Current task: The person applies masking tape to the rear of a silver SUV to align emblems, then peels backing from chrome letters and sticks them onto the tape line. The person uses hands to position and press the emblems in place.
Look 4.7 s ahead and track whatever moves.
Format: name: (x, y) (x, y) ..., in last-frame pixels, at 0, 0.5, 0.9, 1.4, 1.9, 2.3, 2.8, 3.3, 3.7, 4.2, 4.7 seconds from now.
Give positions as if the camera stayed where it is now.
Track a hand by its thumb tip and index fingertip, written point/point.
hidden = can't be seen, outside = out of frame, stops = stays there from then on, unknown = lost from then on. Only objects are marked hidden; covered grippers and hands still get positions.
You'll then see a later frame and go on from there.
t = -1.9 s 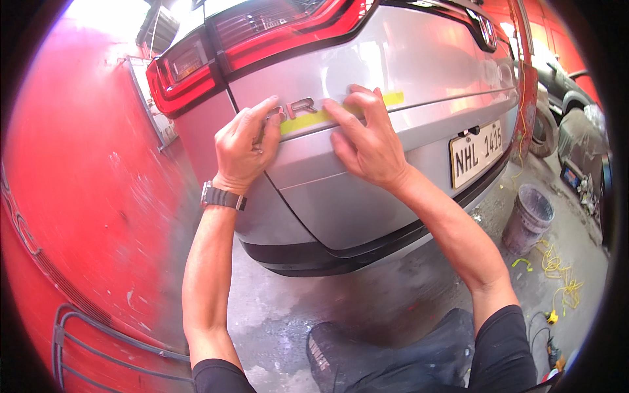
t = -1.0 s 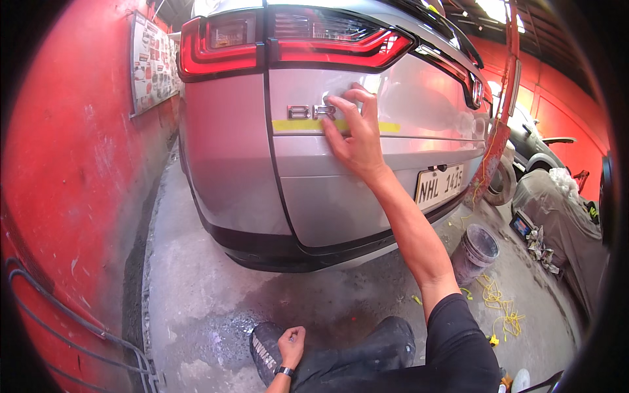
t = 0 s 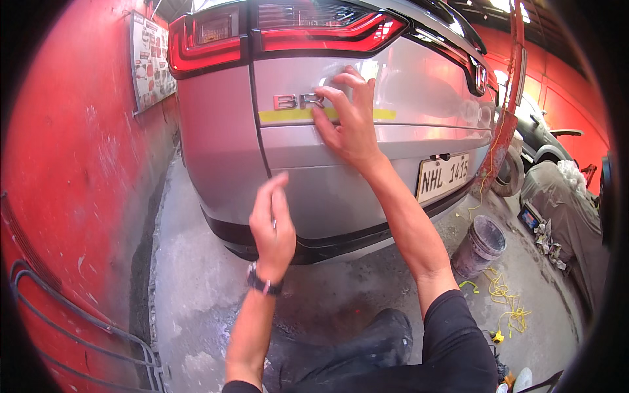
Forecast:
left hand: (277, 194)/(283, 183) (298, 134)/(295, 112) (300, 130)/(297, 109) (301, 129)/(298, 108) (301, 129)/(296, 107) (303, 130)/(300, 107) (303, 131)/(300, 108) (303, 277)/(303, 267) (292, 332)/(297, 330) (294, 332)/(298, 330) (297, 334)/(300, 332)

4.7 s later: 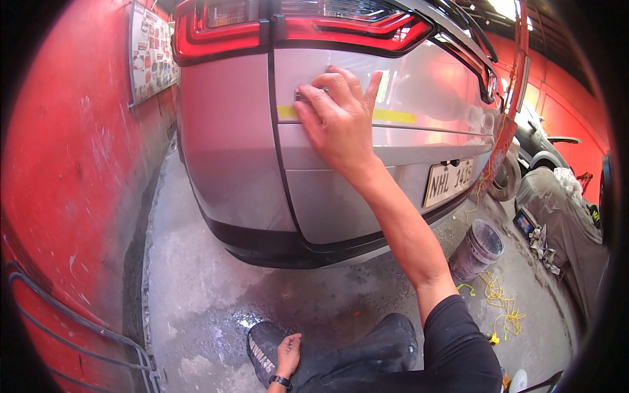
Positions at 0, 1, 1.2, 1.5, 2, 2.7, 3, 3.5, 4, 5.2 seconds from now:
chrome V emblem with red backing: hidden hidden hidden hidden (312, 337) (321, 317) (325, 317) (324, 317) hidden (331, 320)
left hand: (298, 339)/(301, 337) (295, 335)/(297, 332) (293, 335)/(296, 332) (291, 331)/(298, 333) (308, 320)/(318, 323) (292, 290)/(334, 286) (290, 293)/(337, 288) (285, 300)/(333, 290) (290, 310)/(332, 305) (288, 305)/(338, 292)
right hand: (300, 104)/(302, 94) (295, 160)/(320, 98) (330, 181)/(368, 128) (334, 319)/(339, 304) (332, 332)/(333, 324) (356, 313)/(357, 306) (334, 329)/(339, 314) (330, 328)/(336, 315) (319, 330)/(325, 321) (328, 334)/(337, 321)

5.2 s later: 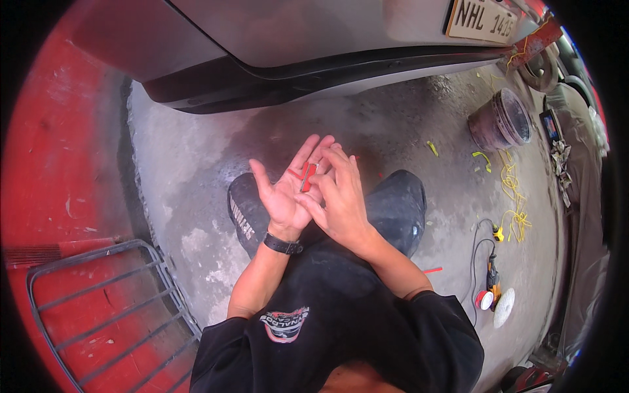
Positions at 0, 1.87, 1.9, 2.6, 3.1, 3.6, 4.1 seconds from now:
small chrome dash emblem with red backing: (294, 174) (335, 179) (335, 179) (324, 182) (334, 182) (339, 180) (358, 158)
left hand: (246, 160)/(318, 136) (333, 189)/(334, 180) (333, 187)/(333, 179) (318, 184)/(319, 180) (323, 178)/(331, 179) (319, 172)/(331, 185) (332, 152)/(340, 168)
right hand: (306, 197)/(315, 179) (341, 184)/(334, 183) (340, 183)/(335, 180) (332, 192)/(335, 187) (340, 191)/(344, 184) (343, 185)/(347, 179) (359, 165)/(366, 158)

